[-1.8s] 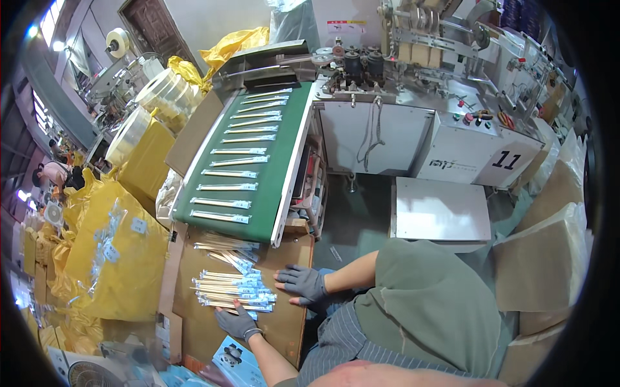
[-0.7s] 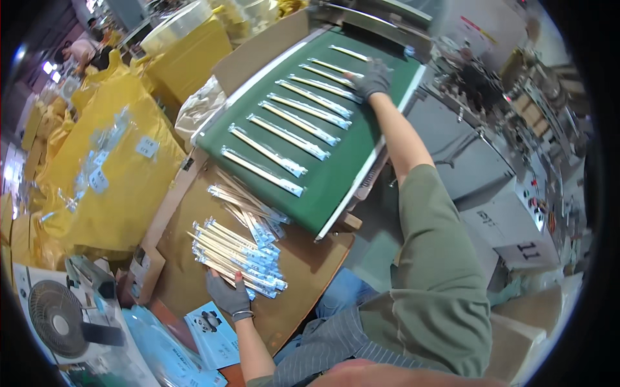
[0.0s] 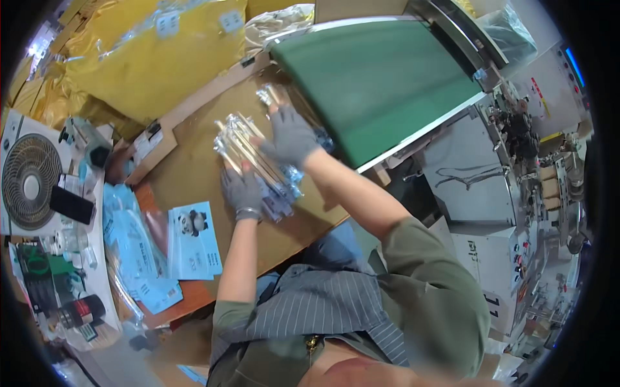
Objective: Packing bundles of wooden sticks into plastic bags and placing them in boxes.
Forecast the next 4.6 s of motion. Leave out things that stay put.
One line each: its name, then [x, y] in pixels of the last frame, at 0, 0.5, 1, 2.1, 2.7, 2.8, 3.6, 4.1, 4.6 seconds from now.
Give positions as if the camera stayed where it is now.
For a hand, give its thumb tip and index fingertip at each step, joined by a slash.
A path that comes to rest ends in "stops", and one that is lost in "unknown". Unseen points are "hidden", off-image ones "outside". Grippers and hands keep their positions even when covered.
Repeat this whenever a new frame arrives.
bundle of wrapped wooden chopsticks: [258, 163] [245, 186] [245, 224] [268, 284] [281, 282] [283, 279] [250, 268] outside [201, 366]
blue panda plastic bag: [189, 241] [189, 241] [189, 241] [193, 243] [243, 264] [257, 270] [248, 273] outside [205, 367]
left hand: [246, 164]/[228, 161] [236, 163]/[236, 162] [263, 242]/[255, 211] [218, 246]/[215, 249] [247, 295]/[238, 283] [267, 311]/[263, 300] [197, 262]/[218, 264] outside [180, 378]/[176, 376]
right hand: [265, 134]/[282, 108] [229, 166]/[229, 161] [226, 245]/[221, 186] [220, 265]/[209, 260] [262, 260]/[252, 265] [288, 279]/[279, 280] [224, 288]/[229, 283] [216, 330]/[189, 318] [257, 239]/[248, 223]

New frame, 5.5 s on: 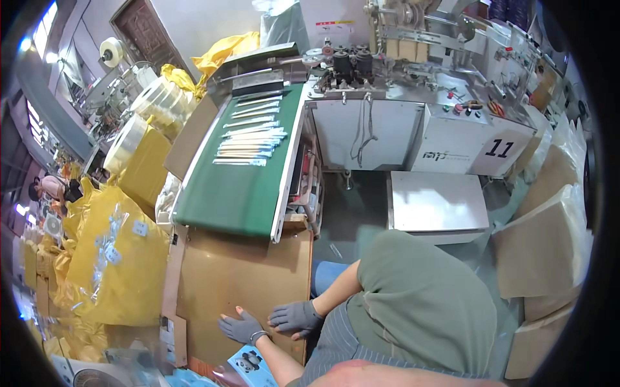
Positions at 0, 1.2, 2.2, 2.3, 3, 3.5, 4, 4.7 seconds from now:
bundle of wrapped wooden chopsticks: [248, 147] [248, 147] [248, 147] [248, 147] [232, 271] [230, 299] stops
right hand: [294, 339]/[277, 330] [294, 339]/[279, 328] [296, 337]/[279, 328] [296, 336]/[279, 328] [233, 272]/[230, 246] [272, 294]/[262, 280] [285, 292]/[274, 279] [286, 291]/[275, 278]

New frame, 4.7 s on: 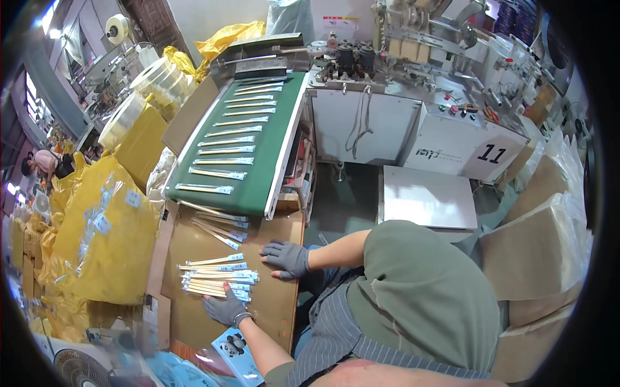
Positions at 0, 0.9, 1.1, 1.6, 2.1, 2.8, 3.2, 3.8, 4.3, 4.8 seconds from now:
bundle of wrapped wooden chopsticks: [218, 278] [218, 278] [218, 278] [218, 278] [218, 278] [218, 278] [218, 278] [218, 264] [224, 281] [222, 294]
left hand: [224, 284]/[203, 296] [224, 285]/[203, 296] [224, 285]/[202, 296] [223, 286]/[202, 297] [223, 287]/[201, 298] [225, 289]/[202, 299] [229, 295]/[207, 298] [224, 283]/[207, 287] [201, 278]/[206, 276] [252, 299]/[225, 288]
right hand: [275, 274]/[265, 259] [275, 274]/[265, 260] [275, 274]/[265, 259] [275, 275]/[265, 260] [274, 276]/[264, 261] [276, 275]/[264, 261] [244, 121]/[249, 104] [207, 239]/[199, 215] [203, 284]/[210, 279] [228, 313]/[197, 285]

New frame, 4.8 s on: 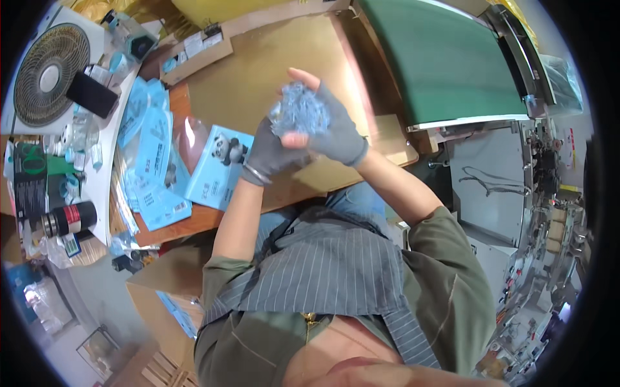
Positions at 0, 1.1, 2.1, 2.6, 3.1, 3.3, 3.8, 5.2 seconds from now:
bundle of wrapped wooden chopsticks: [299, 114] [299, 218] [215, 143] [193, 266] [209, 327] [196, 309] hidden hidden
blue panda plastic bag: [213, 164] [226, 145] [212, 137] [209, 285] [213, 328] [199, 310] hidden hidden
blue panda plastic bag: hidden hidden [312, 214] [312, 214] [312, 214] [312, 214] [309, 195] [225, 154]
left hand: [313, 153]/[306, 113] [245, 175]/[236, 169] [138, 149]/[142, 128] [179, 303]/[177, 271] [212, 354]/[213, 352] [173, 316]/[173, 313] [248, 192]/[244, 195] [280, 102]/[262, 88]
right hand: [292, 144]/[297, 80] [254, 178]/[241, 172] [250, 61]/[234, 70] [259, 335]/[230, 340] [252, 274]/[232, 269] [306, 201]/[314, 195] [336, 196]/[336, 199] [314, 159]/[318, 141]

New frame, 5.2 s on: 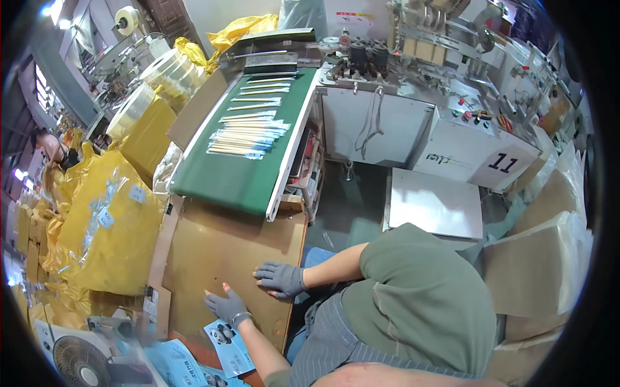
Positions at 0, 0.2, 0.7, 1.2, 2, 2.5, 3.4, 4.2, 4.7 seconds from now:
bundle of wrapped wooden chopsticks: [247, 137] [247, 137] [247, 137] [247, 137] [247, 137] [203, 272] [217, 272] stops
right hand: [272, 292]/[260, 282] [273, 293]/[261, 283] [272, 291]/[262, 282] [274, 292]/[261, 283] [247, 287]/[234, 267] [215, 259]/[215, 251] [282, 261]/[273, 253] [275, 265]/[269, 258] [276, 264]/[270, 257]

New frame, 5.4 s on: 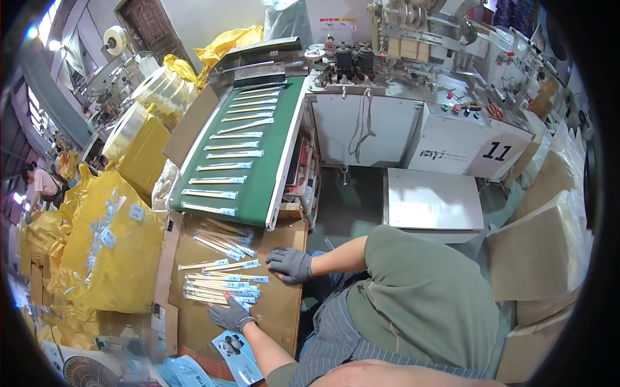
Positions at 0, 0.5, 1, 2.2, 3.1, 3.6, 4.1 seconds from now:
bundle of wrapped wooden chopsticks: [222, 287] [222, 287] [222, 287] [222, 287] [227, 293] [222, 305] [299, 317]
left hand: [224, 295]/[207, 304] [224, 293]/[207, 303] [224, 295]/[207, 304] [232, 303]/[211, 305] [208, 285]/[211, 284] [247, 304]/[222, 297] [265, 348]/[257, 351]
right hand: [279, 274]/[272, 268] [279, 273]/[273, 267] [281, 274]/[273, 268] [246, 124]/[251, 112] [206, 292]/[209, 290] [226, 321]/[201, 300] [257, 315]/[263, 316]

